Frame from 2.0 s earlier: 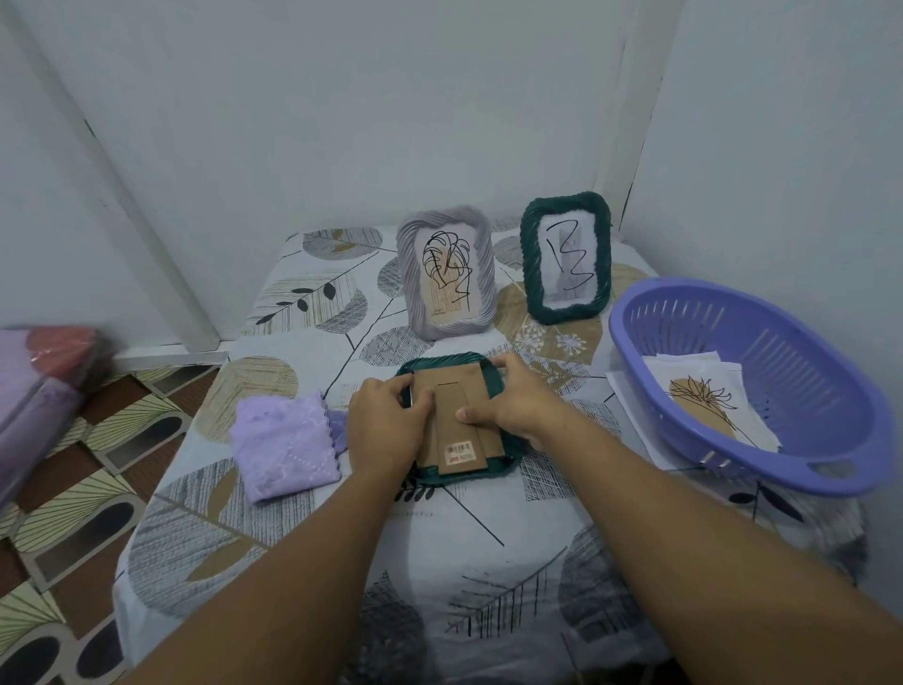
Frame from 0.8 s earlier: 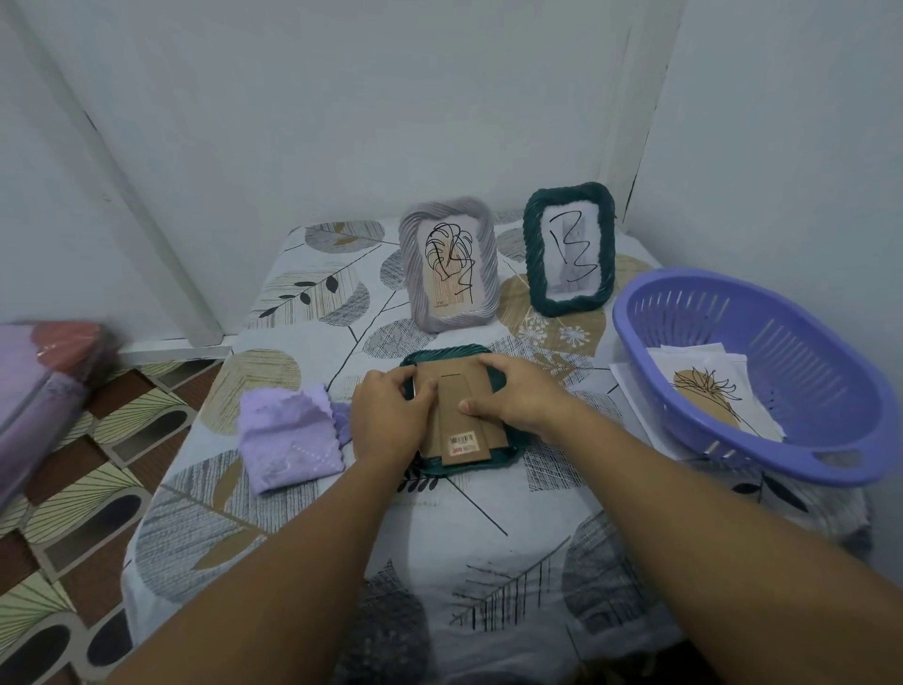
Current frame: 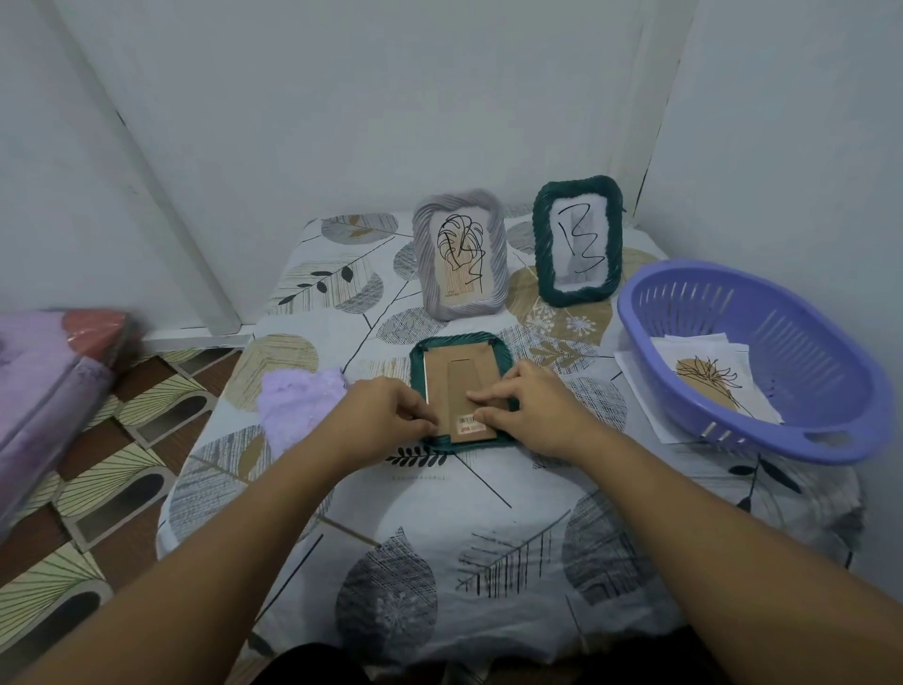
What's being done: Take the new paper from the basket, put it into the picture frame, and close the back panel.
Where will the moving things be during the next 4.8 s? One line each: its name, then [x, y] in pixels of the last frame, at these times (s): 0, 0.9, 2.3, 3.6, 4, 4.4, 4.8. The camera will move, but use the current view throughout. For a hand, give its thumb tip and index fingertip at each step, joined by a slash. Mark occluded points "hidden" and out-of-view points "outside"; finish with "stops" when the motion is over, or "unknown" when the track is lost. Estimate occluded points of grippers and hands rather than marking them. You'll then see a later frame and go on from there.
green picture frame: [463, 393] [463, 393] [463, 393] [463, 393] [463, 393] [463, 392] [482, 359]
brown cardboard back panel: [463, 391] [463, 391] [466, 390] [468, 391] [469, 390] [461, 388] [477, 349]
left hand: [433, 427]/[437, 422] [436, 435]/[434, 437] [475, 416]/[466, 392] [474, 415]/[466, 394] [445, 384]/[431, 371] [407, 390]/[408, 413] [428, 350]/[455, 332]
right hand: [474, 408]/[467, 388] [474, 408]/[469, 389] [505, 411]/[498, 406] [510, 425]/[514, 421] [503, 394]/[514, 409] [465, 388]/[468, 383] [480, 320]/[476, 345]

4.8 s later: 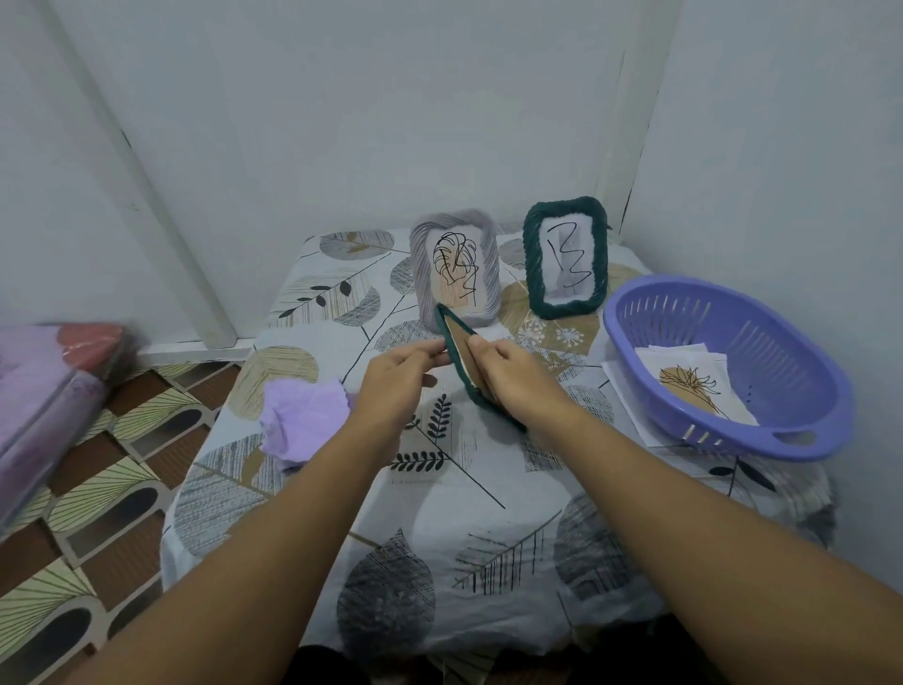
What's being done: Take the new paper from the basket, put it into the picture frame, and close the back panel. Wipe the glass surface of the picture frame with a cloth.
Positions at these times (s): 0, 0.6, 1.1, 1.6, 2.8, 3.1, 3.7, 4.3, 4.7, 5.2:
green picture frame: [477, 367] [496, 355] [479, 367] [465, 388] [460, 415] [461, 415] [460, 422] [460, 422] [463, 416] [460, 407]
lavender cloth: [303, 419] [303, 419] [303, 419] [303, 419] [320, 421] [327, 420] [418, 337] [462, 364] [512, 375] [512, 372]
left hand: [426, 359]/[451, 342] [439, 354]/[450, 335] [436, 374]/[443, 380] [423, 380]/[429, 381] [311, 412]/[262, 395] [318, 420]/[286, 399] [406, 332]/[400, 321] [443, 348]/[447, 333] [423, 381]/[409, 406] [425, 396]/[427, 395]
right hand: [474, 331]/[471, 355] [502, 320]/[484, 349] [526, 349]/[482, 349] [505, 395]/[490, 377] [489, 403]/[498, 388] [490, 401]/[500, 385] [437, 332]/[429, 340] [470, 355]/[471, 349] [519, 366]/[519, 358] [523, 370]/[527, 350]

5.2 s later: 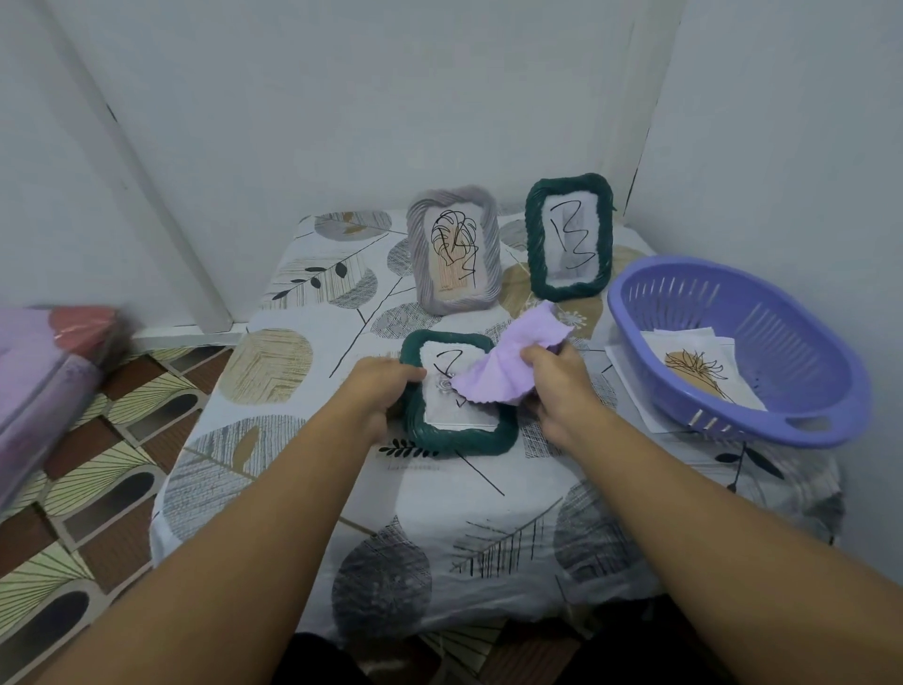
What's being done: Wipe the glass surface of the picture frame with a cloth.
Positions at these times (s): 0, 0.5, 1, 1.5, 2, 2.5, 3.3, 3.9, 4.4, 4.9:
green picture frame: [459, 391] [451, 367] [453, 381] [456, 370] stops
lavender cloth: [512, 356] [502, 340] [484, 355] [477, 342] [458, 328] [454, 332] [453, 313] [450, 316] [440, 331] [448, 315]
left hand: [422, 380]/[424, 380] [414, 363]/[409, 345] [427, 372]/[433, 352] [431, 362]/[436, 333] stops
right hand: [524, 354]/[528, 333] [513, 333]/[500, 317] [487, 351]/[472, 332] [481, 346]/[479, 326] [468, 340]/[464, 323] [459, 345]/[453, 331] [461, 322]/[455, 311] [460, 329]/[454, 313] [444, 353]/[440, 336] [456, 326]/[452, 314]

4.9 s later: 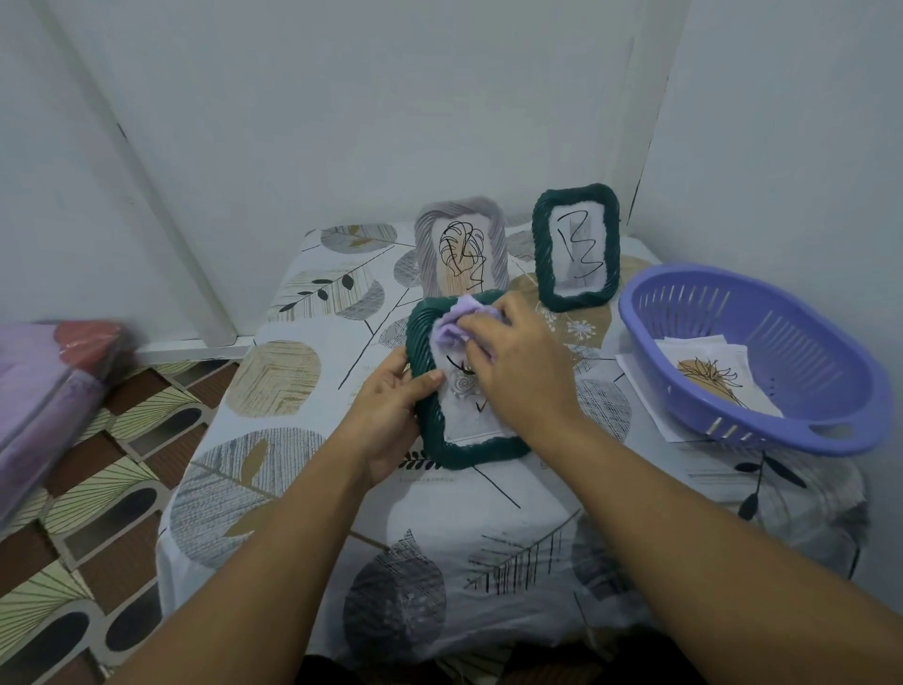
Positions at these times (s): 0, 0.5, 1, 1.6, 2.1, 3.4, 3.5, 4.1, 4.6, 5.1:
lavender cloth: [461, 323] [455, 335] [466, 345] [488, 338] [471, 365] [468, 341] [471, 331] [483, 367] [494, 355] [499, 350]
right hand: [468, 336]/[464, 323] [459, 345]/[454, 333] [471, 365]/[463, 352] [488, 348]/[482, 334] [475, 387]/[469, 372] [473, 358]/[467, 346] [476, 348]/[468, 337] [486, 387]/[481, 375] [497, 371]/[493, 360] [500, 366]/[497, 354]

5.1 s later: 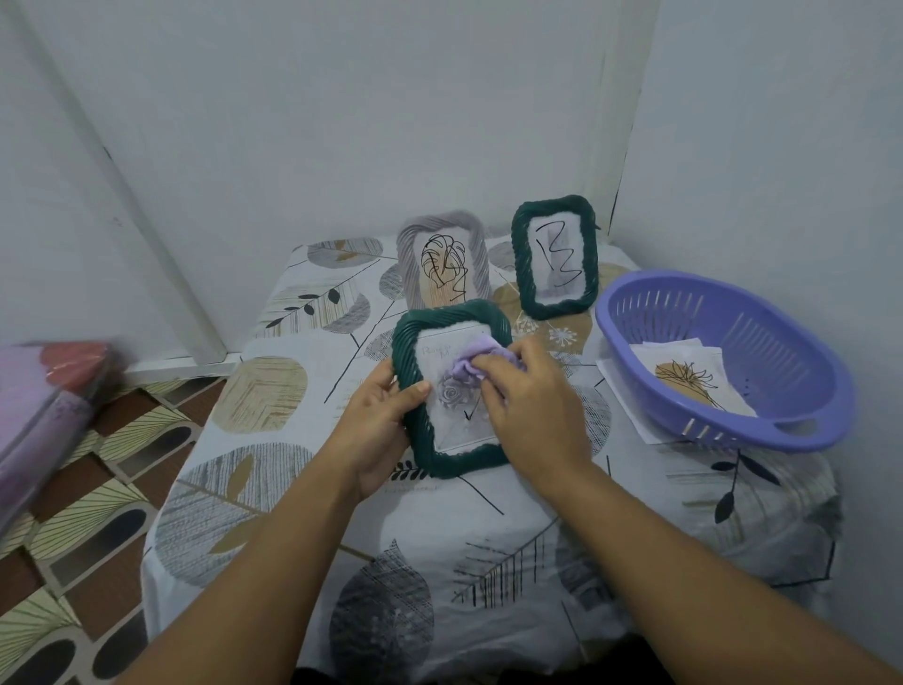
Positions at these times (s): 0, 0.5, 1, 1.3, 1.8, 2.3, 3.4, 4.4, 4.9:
lavender cloth: [478, 359] [478, 388] [488, 387] [480, 402] [481, 389] [475, 389] [481, 377] [480, 369] [486, 379]
right hand: [480, 375]/[477, 363] [481, 408]/[476, 395] [493, 405]/[488, 390] [486, 424]/[478, 412] [486, 407]/[480, 393] [481, 408]/[474, 396] [487, 397]/[481, 384] [482, 388]/[475, 372] [489, 401]/[486, 390]

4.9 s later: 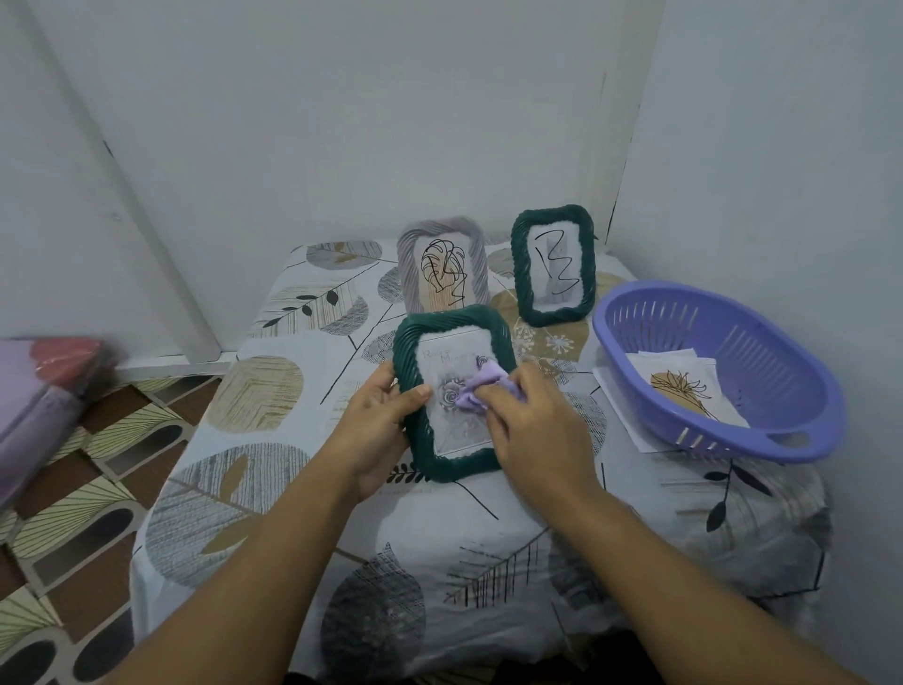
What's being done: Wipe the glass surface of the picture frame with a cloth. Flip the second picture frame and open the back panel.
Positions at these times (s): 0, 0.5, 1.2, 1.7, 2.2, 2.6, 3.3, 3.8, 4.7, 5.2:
green picture frame: [456, 393] [457, 392] [456, 393] [442, 386] [397, 375] [376, 381] [320, 315] [315, 302] stops
lavender cloth: [484, 384] [492, 375] [485, 343] [527, 382] [536, 396] stops
left hand: [429, 393]/[431, 361] [429, 394]/[434, 362] [430, 394]/[434, 360] [412, 388]/[415, 359] [364, 376]/[369, 349] [334, 378]/[346, 348] [279, 323]/[292, 302] [282, 308]/[291, 298] [367, 273]/[375, 271] [409, 291]/[405, 287]
right hand: [486, 406]/[483, 395] [495, 393]/[492, 382] [488, 358]/[480, 346] [531, 376]/[525, 365] [467, 333]/[458, 346] [452, 307]/[401, 361] [364, 289]/[347, 305] [356, 275]/[333, 298] [469, 285]/[467, 277] [475, 286]/[475, 285]

